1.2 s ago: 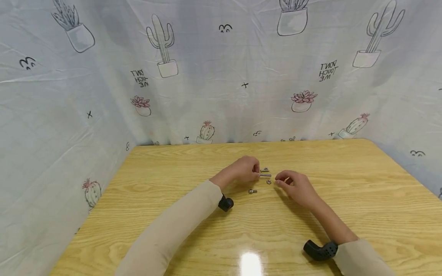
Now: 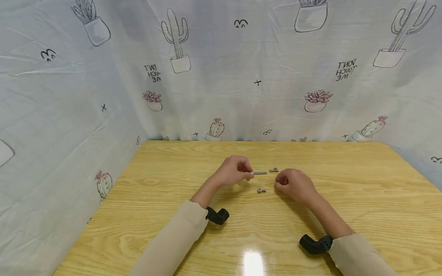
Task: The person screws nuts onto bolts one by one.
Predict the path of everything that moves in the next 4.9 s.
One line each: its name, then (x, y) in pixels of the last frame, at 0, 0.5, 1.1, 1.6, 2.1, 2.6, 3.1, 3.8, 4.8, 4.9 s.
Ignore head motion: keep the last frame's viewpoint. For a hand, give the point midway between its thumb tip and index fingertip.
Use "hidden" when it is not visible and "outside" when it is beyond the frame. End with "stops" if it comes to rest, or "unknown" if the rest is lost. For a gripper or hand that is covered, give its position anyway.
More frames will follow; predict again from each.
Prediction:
long silver bolt: (259, 173) (264, 170) (264, 169) (264, 170) (267, 172) (265, 170) (268, 172) (266, 169) stops
left hand: (251, 177) (256, 174) stops
right hand: (275, 185) (272, 170) (271, 168) (270, 171) (275, 172) (271, 169) (275, 174) (272, 170) stops

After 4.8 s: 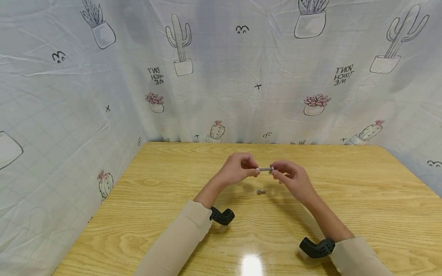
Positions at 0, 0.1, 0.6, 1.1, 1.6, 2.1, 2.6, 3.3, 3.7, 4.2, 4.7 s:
long silver bolt: (264, 169) (265, 169) (267, 172) (265, 170) (268, 173) (265, 171) (269, 174) (266, 171) (268, 174) (265, 171) (270, 177)
silver hex nut: (271, 169) (272, 170) (276, 172) (272, 170) (275, 174) (272, 170) (276, 174) (273, 172) (275, 174) (271, 172) (277, 178)
left hand: (257, 173) (258, 173) (260, 175) (258, 173) (260, 176) (258, 173) (261, 176) (259, 174) (260, 177) (258, 175) (262, 181)
right hand: (270, 171) (271, 171) (276, 173) (271, 171) (276, 176) (270, 171) (276, 177) (272, 175) (275, 175) (271, 173) (277, 179)

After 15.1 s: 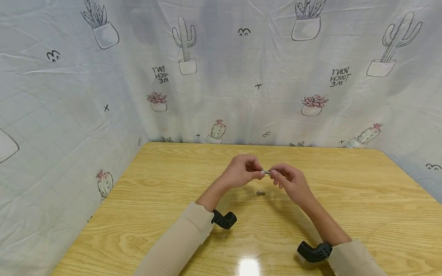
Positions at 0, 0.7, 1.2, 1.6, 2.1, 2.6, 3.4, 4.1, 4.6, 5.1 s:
long silver bolt: (268, 172) (268, 169) (272, 167) (269, 162) (271, 165) (273, 168) (275, 171) (273, 167) (277, 173) (274, 168)
silver hex nut: (271, 172) (271, 169) (276, 168) (271, 163) (273, 167) (274, 168) (278, 172) (275, 167) (279, 173) (274, 169)
left hand: (262, 175) (262, 172) (267, 169) (264, 166) (266, 169) (267, 171) (269, 174) (267, 171) (271, 176) (267, 172)
right hand: (271, 173) (270, 170) (275, 169) (273, 160) (273, 167) (275, 167) (276, 173) (274, 169) (278, 175) (274, 170)

